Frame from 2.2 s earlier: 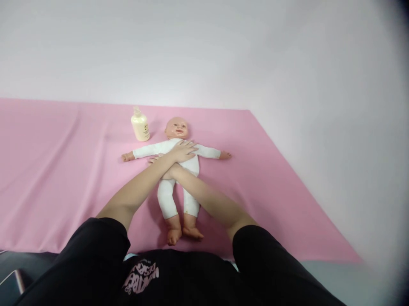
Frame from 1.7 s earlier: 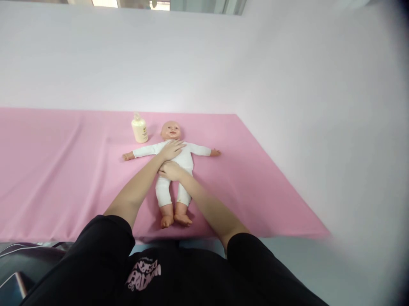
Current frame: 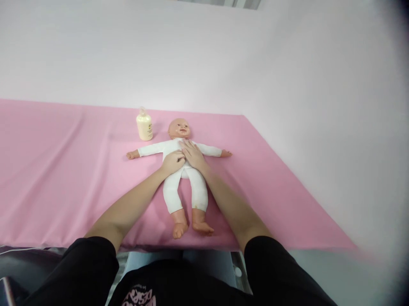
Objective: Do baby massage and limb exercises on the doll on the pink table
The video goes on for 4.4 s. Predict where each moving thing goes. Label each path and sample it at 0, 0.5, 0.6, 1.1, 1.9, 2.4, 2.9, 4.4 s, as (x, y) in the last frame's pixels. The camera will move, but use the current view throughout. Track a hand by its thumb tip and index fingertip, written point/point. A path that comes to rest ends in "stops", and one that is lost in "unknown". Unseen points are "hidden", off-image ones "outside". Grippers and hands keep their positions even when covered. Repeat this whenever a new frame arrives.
left hand: (182, 158)/(186, 162) (173, 150)/(175, 142) (173, 149)/(175, 142) (178, 150)/(180, 142) (177, 149)/(179, 142) (177, 151)/(181, 144) (175, 152)/(181, 145) (163, 146)/(162, 141)
right hand: (183, 148)/(179, 142) (176, 160)/(180, 148) (174, 161)/(174, 148) (182, 150)/(182, 142) (184, 153)/(192, 144) (185, 148)/(187, 139) (179, 153)/(176, 143) (198, 145)/(197, 144)

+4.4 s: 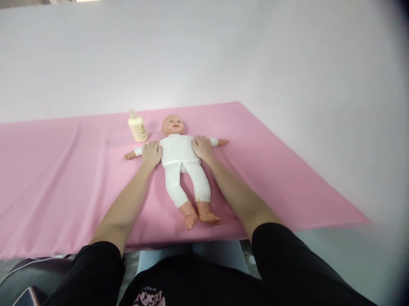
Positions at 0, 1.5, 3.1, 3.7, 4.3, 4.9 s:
left hand: (159, 146)/(158, 142) (158, 147)/(155, 145) (182, 155)/(189, 150) unknown
right hand: (193, 140)/(193, 140) (183, 145)/(178, 139) (194, 141)/(192, 139) (160, 168)/(159, 153) (166, 158)/(162, 147) (192, 141)/(190, 137)

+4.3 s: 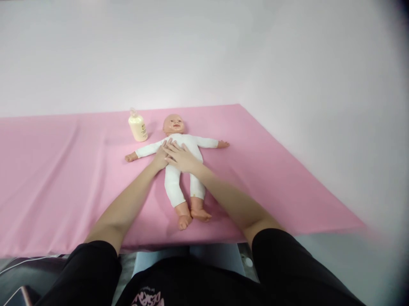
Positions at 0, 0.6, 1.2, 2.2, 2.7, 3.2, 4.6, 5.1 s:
left hand: (176, 152)/(177, 143) (199, 176)/(202, 163) (150, 146)/(151, 145) (137, 142)/(129, 140) unknown
right hand: (166, 158)/(162, 147) (192, 141)/(191, 137) (209, 139)/(209, 140) (222, 138)/(227, 134) unknown

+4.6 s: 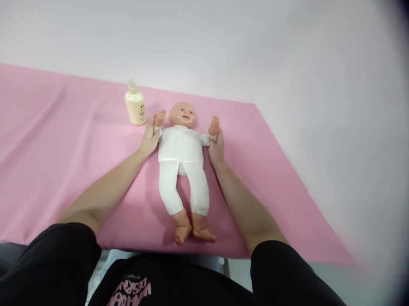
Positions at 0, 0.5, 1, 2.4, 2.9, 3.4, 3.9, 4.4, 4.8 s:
left hand: (160, 129)/(156, 115) (164, 130)/(159, 117) (148, 122)/(140, 114) (153, 124)/(146, 111) (164, 132)/(162, 118) unknown
right hand: (208, 136)/(213, 122) (204, 137)/(208, 127) (213, 133)/(222, 122) (212, 134)/(228, 120) (205, 136)/(212, 121) (220, 134)/(236, 126) (201, 139)/(193, 130) (217, 136)/(234, 126) (216, 132)/(227, 121)

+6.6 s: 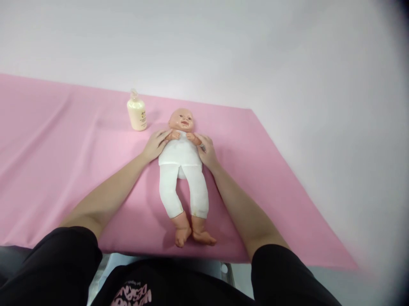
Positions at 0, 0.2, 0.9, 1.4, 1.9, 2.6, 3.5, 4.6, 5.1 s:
left hand: (168, 140)/(171, 131) (158, 132)/(155, 120) (157, 131)/(156, 119) (164, 136)/(164, 125) (138, 125)/(137, 120) (165, 140)/(170, 131) (150, 128)/(147, 117) (165, 140)/(168, 130) (165, 140)/(168, 130)
right hand: (197, 144)/(194, 134) (205, 139)/(215, 126) (209, 138)/(212, 126) (204, 141)/(208, 127) (224, 138)/(231, 127) (200, 142)/(193, 134) (219, 136)/(221, 124) (198, 144)/(195, 133) (199, 143)/(194, 133)

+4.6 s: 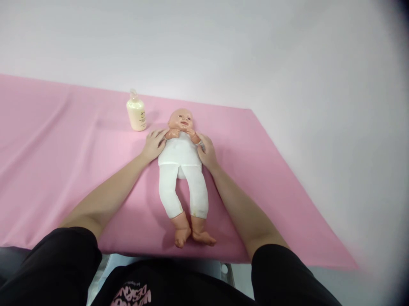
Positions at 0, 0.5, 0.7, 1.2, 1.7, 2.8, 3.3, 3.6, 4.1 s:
left hand: (164, 140)/(168, 131) (164, 140)/(168, 130) (165, 140)/(168, 130) (163, 135)/(164, 126) (137, 129)/(131, 122) (152, 130)/(146, 121) (155, 131)/(149, 119) (163, 142)/(170, 131) (162, 143)/(171, 132)
right hand: (198, 144)/(195, 133) (198, 143)/(194, 133) (198, 142)/(194, 134) (203, 140)/(205, 130) (219, 142)/(228, 131) (208, 140)/(223, 129) (207, 140)/(220, 128) (200, 146)/(196, 134) (201, 149)/(192, 137)

